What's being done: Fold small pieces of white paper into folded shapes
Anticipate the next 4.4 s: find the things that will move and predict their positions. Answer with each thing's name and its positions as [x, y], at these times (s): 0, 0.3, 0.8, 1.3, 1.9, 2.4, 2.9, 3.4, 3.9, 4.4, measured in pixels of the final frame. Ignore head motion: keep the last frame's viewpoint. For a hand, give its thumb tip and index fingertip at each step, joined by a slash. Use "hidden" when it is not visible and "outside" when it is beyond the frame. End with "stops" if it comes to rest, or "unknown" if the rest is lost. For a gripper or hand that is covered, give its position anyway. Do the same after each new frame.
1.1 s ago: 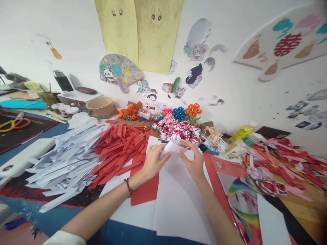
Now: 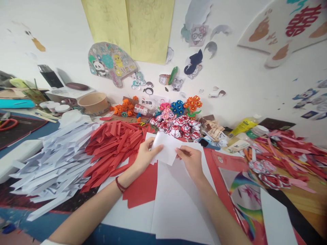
small white paper sheet: [166, 148] [163, 152] [165, 154] [165, 154] [166, 158] [166, 159] [166, 159] [166, 157] [168, 154] [169, 153]
left hand: [164, 145]/[162, 141] [165, 147]/[162, 144] [166, 149]/[163, 145] [166, 149]/[163, 145] [159, 139]/[156, 146] [157, 139]/[157, 147] [158, 142]/[155, 149] [159, 143]/[150, 152] [158, 143]/[155, 151] [160, 145]/[156, 153]
right hand: [176, 149]/[176, 153] [173, 151]/[175, 156] [177, 148]/[178, 157] [176, 148]/[177, 157] [178, 149]/[181, 158] [178, 149]/[181, 159] [177, 149]/[180, 158] [178, 148]/[181, 157] [180, 147]/[182, 155] [182, 147]/[183, 154]

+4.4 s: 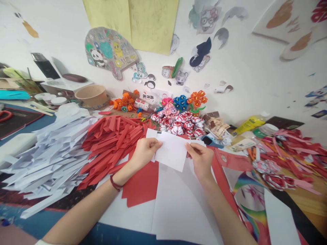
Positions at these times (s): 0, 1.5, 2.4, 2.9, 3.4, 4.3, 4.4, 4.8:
small white paper sheet: [172, 151] [171, 142] [170, 155] [172, 171] [173, 151] [170, 174] [171, 175] [169, 170]
left hand: [162, 142]/[158, 150] [158, 138]/[158, 141] [167, 152]/[167, 154] [167, 156]/[168, 159] [162, 145]/[162, 146] [170, 153]/[161, 159] [171, 154]/[162, 161] [168, 149]/[162, 158]
right hand: [186, 144]/[187, 153] [187, 143]/[184, 146] [174, 152]/[173, 153] [179, 153]/[173, 157] [192, 145]/[191, 148] [174, 154]/[175, 158] [174, 155]/[176, 160] [177, 156]/[179, 160]

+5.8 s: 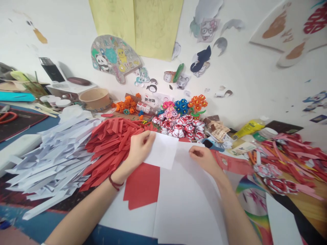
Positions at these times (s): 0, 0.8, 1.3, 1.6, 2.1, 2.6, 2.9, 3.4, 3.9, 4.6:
small white paper sheet: [163, 150] [166, 167] [166, 155] [166, 154] [177, 148] [178, 153] [171, 148] [169, 155] [167, 154] [172, 157]
left hand: [156, 136]/[150, 146] [165, 147]/[159, 155] [159, 138]/[152, 148] [159, 139]/[159, 143] [162, 144]/[168, 141] [164, 144]/[161, 145] [160, 136]/[161, 138] [155, 141]/[161, 136] [171, 154]/[173, 140] [170, 152]/[168, 146]
right hand: [189, 154]/[191, 158] [181, 159]/[181, 161] [182, 153]/[173, 157] [175, 155]/[177, 161] [181, 151]/[182, 152] [189, 148]/[192, 156] [176, 158]/[173, 151] [176, 154]/[171, 146] [176, 155]/[170, 146] [181, 152]/[177, 147]

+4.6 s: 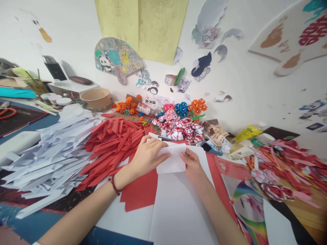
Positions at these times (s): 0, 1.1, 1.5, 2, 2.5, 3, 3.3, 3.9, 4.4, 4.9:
small white paper sheet: [171, 159] [173, 174] [171, 179] [173, 175] [173, 164] [168, 174] [168, 181] [163, 171] [165, 158] [173, 154]
left hand: [169, 154]/[167, 147] [168, 156]/[166, 160] [169, 161]/[171, 163] [165, 161]/[166, 164] [166, 146]/[168, 154] [167, 156]/[168, 158] [168, 160]/[170, 162] [164, 152]/[166, 154] [160, 143]/[161, 143] [173, 164]/[175, 150]
right hand: [180, 154]/[176, 149] [178, 155]/[180, 160] [174, 159]/[175, 163] [181, 158]/[177, 163] [184, 150]/[184, 155] [173, 158]/[172, 161] [174, 164]/[173, 167] [181, 165]/[180, 167] [175, 158]/[175, 164] [181, 151]/[187, 162]

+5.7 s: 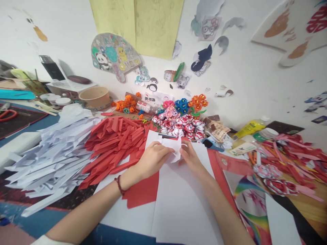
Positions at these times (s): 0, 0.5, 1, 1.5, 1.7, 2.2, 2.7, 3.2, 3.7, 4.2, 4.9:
small white paper sheet: [172, 149] [174, 162] [168, 153] [169, 159] [173, 163] [171, 175] [170, 176] [171, 177] [171, 180] [173, 180] [172, 165]
left hand: [169, 153]/[175, 152] [166, 142]/[170, 143] [161, 139]/[163, 138] [154, 139]/[155, 137] [154, 142]/[158, 133] [169, 152]/[169, 154] [170, 153]/[170, 155] [171, 156]/[172, 158] [172, 157]/[172, 159] [172, 156]/[172, 158] [164, 150]/[162, 151]
right hand: [180, 148]/[178, 144] [185, 152]/[183, 138] [181, 152]/[178, 140] [177, 150]/[176, 149] [177, 151]/[177, 151] [173, 155]/[173, 157] [174, 156]/[173, 158] [174, 158]/[172, 161] [173, 158]/[173, 161] [174, 157]/[175, 160] [178, 151]/[177, 153]

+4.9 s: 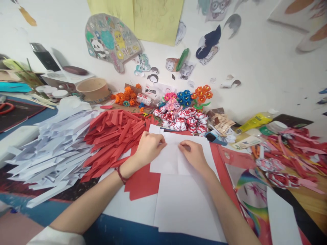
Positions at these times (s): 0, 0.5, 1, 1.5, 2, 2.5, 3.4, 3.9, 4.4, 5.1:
small white paper sheet: [174, 159] [174, 157] [173, 157] [173, 157] [173, 157] [173, 157] [170, 152] [170, 152] [169, 155] [169, 156]
left hand: [166, 144]/[164, 145] [165, 143]/[160, 145] [159, 145]/[155, 146] [157, 147]/[153, 149] [157, 148]/[153, 150] [158, 147]/[153, 148] [159, 148]/[155, 150] [165, 149]/[159, 154] [161, 153]/[154, 159] [161, 156]/[156, 159]
right hand: [181, 145]/[179, 147] [179, 145]/[179, 143] [178, 143]/[179, 135] [178, 143]/[179, 135] unknown

